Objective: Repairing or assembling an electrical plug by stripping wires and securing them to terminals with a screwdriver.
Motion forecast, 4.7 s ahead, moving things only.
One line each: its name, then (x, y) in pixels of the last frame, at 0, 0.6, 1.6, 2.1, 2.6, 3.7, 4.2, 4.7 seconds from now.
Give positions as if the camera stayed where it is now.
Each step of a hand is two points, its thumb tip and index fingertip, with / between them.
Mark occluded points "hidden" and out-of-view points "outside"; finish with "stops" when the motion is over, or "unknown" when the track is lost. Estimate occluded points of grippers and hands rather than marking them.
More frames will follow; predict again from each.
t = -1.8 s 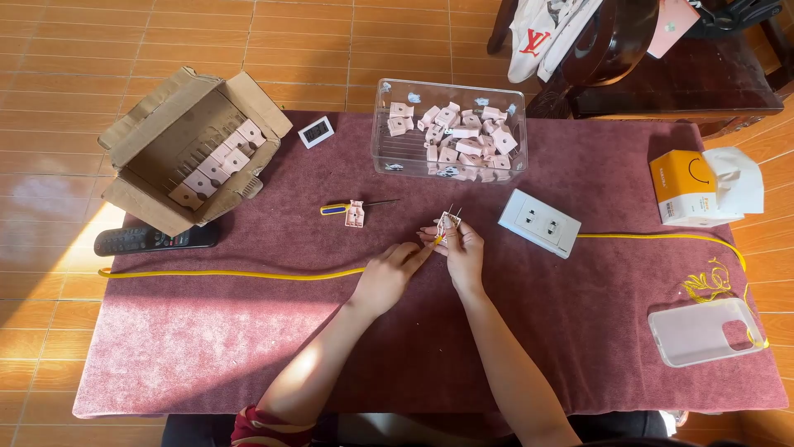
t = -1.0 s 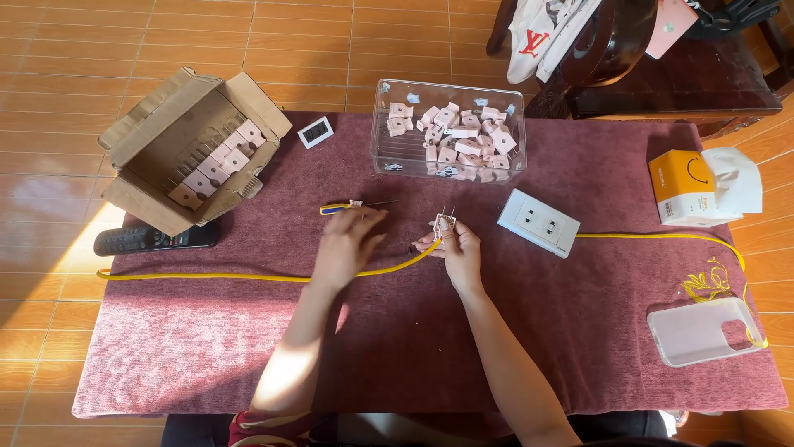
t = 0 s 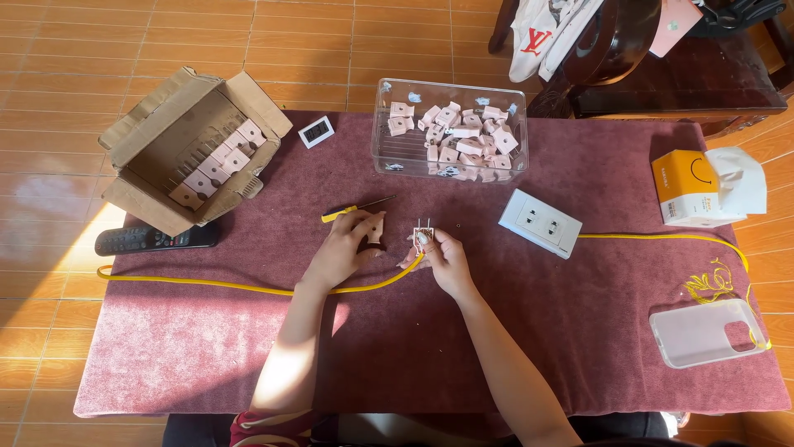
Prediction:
pink two-pin plug body: (423, 237) (418, 242) (426, 237) (464, 222) (449, 226) (432, 232) stops
pink plug cover: (376, 230) (411, 245) hidden hidden hidden hidden hidden hidden
yellow and blue screwdriver: (349, 211) (349, 211) (349, 211) (372, 221) (365, 236) (376, 234) stops
yellow cable: (267, 289) (263, 293) (265, 284) (282, 283) (277, 285) (269, 292) stops
left hand: (379, 254)/(382, 216) (413, 263)/(415, 240) (402, 246)/(402, 216) (360, 216)/(363, 206) (373, 232)/(367, 234) (375, 230)/(375, 228) (376, 228)/(374, 230) (381, 234)/(379, 235)
right hand: (421, 237)/(412, 234) (417, 242)/(409, 238) (414, 243)/(414, 234) (455, 223)/(455, 223) (442, 228)/(440, 228) (428, 241)/(423, 234) stops

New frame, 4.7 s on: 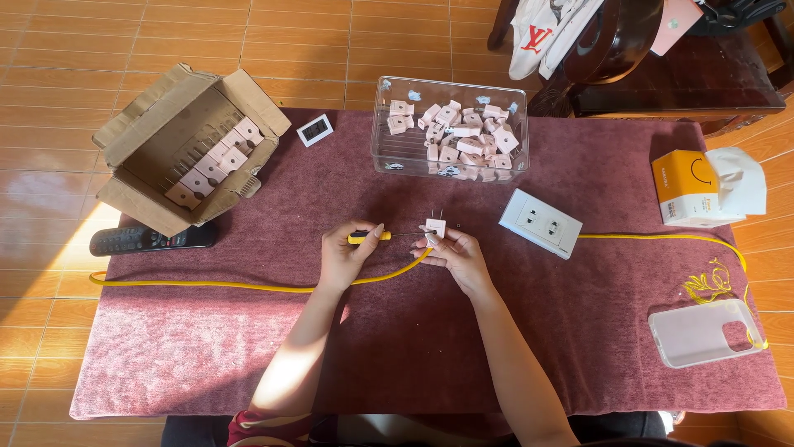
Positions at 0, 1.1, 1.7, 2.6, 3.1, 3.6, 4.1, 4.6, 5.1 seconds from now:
pink two-pin plug body: (434, 228) (484, 211) (454, 225) (440, 230) (414, 250) (416, 257) (415, 261) (412, 257) (410, 252)
yellow and blue screwdriver: (381, 236) (409, 232) (394, 230) (381, 211) (393, 236) stops
yellow cable: (269, 288) (291, 278) (278, 297) (273, 300) (254, 310) stops
left hand: (382, 232)/(379, 233) (410, 242)/(414, 227) (382, 223)/(395, 231) (380, 226)/(386, 205) (418, 252)/(416, 240) (416, 250)/(411, 240) (410, 249)/(411, 243) (408, 246)/(407, 241) (411, 241)/(404, 236)
right hand: (432, 238)/(426, 229) (483, 214)/(478, 207) (454, 229)/(445, 228) (441, 237)/(435, 229) (408, 261)/(404, 247) (418, 255)/(413, 254) (427, 237)/(418, 257) (417, 242)/(409, 253) (422, 246)/(411, 248)

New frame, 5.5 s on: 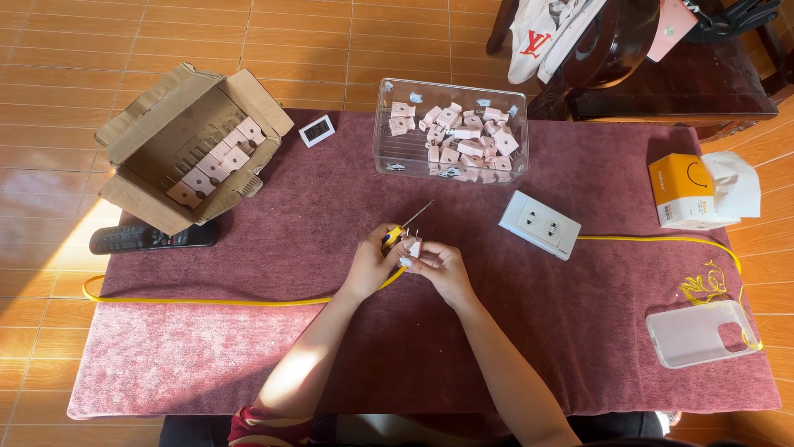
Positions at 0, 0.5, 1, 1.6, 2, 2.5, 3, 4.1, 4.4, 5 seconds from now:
pink two-pin plug body: (412, 251) (446, 217) (445, 218) (439, 221) (441, 220) (439, 220) stops
yellow and blue screwdriver: (396, 232) (397, 231) (394, 249) (391, 238) stops
yellow cable: (252, 303) (267, 276) stops
left hand: (413, 243)/(406, 235) (398, 240)/(401, 232) (397, 247)/(399, 242) (388, 239)/(389, 229) (396, 241)/(401, 235) (401, 242)/(403, 233) (393, 237)/(396, 230) (394, 241)/(396, 232) (384, 235)/(382, 226) (390, 242)/(401, 239)
right hand: (407, 258)/(407, 250) (438, 226)/(442, 219) (436, 228)/(442, 219) (431, 231)/(439, 224) stops

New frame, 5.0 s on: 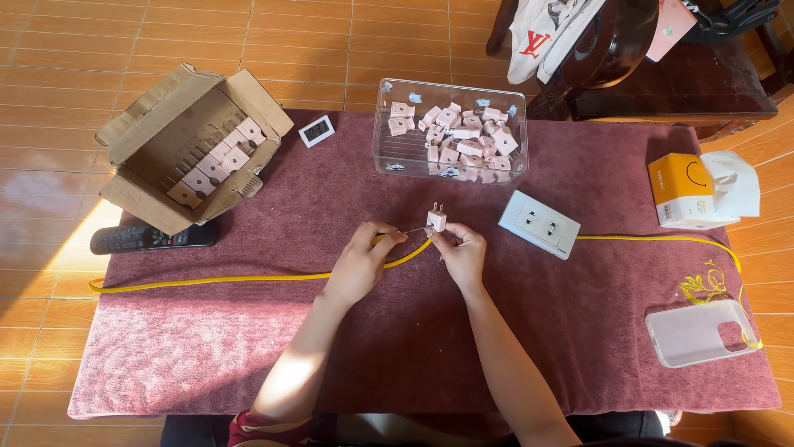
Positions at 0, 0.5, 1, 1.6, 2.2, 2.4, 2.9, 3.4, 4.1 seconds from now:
pink two-pin plug body: (435, 221) (437, 221) (436, 222) (438, 222) (457, 213) (456, 215) (451, 215) stops
left hand: (391, 242)/(402, 238) (399, 242)/(408, 240) (400, 239)/(397, 221) (390, 238)/(391, 226) (382, 227)/(388, 222) (402, 243)/(396, 229) (403, 249)/(403, 241) (400, 247)/(398, 248) (405, 246)/(404, 239)
right hand: (431, 234)/(439, 226) (432, 234)/(439, 226) (432, 234)/(440, 226) (432, 233)/(440, 226) (448, 220)/(456, 217) (447, 222)/(459, 217) (444, 224)/(451, 215) (436, 227)/(448, 219) (435, 232)/(448, 224)

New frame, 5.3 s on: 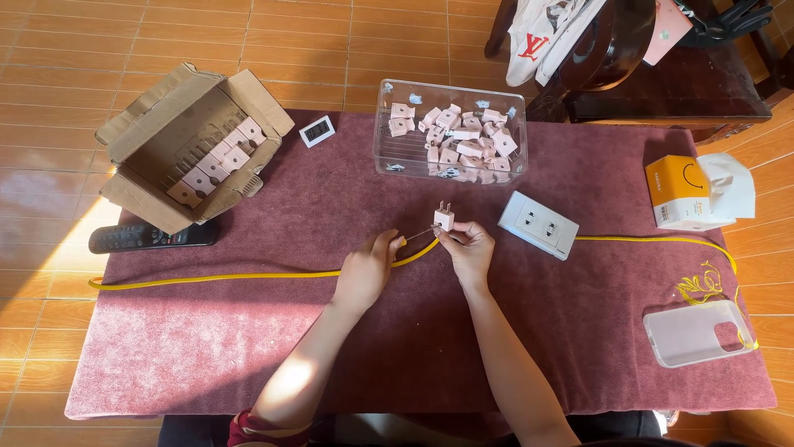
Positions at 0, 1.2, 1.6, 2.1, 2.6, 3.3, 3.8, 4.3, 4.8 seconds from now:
pink two-pin plug body: (443, 220) (445, 239) (400, 238) (385, 229) (396, 229) (402, 223) stops
yellow and blue screwdriver: (397, 242) (348, 214) stops
yellow cable: (269, 276) (271, 292) (243, 270) (235, 261) (249, 269) (254, 261) stops
white socket box with yellow cord: (538, 225) (538, 225) (538, 225) (490, 224) (411, 240) (410, 233) (410, 233) (413, 227) (415, 227)
left hand: (397, 245)/(395, 237) (438, 268)/(427, 239) (401, 242)/(398, 230) (385, 231)/(381, 219) (404, 238)/(397, 222) (404, 262)/(393, 208) (406, 263)/(394, 205) (408, 255)/(391, 193) (408, 257)/(399, 202)
right hand: (433, 231)/(447, 224) (461, 223)/(448, 221) (492, 215)/(531, 189) (472, 242)/(502, 197) (396, 271)/(410, 213) (407, 259)/(428, 201) (409, 258)/(427, 201) (411, 253)/(432, 198) (412, 253)/(434, 198)

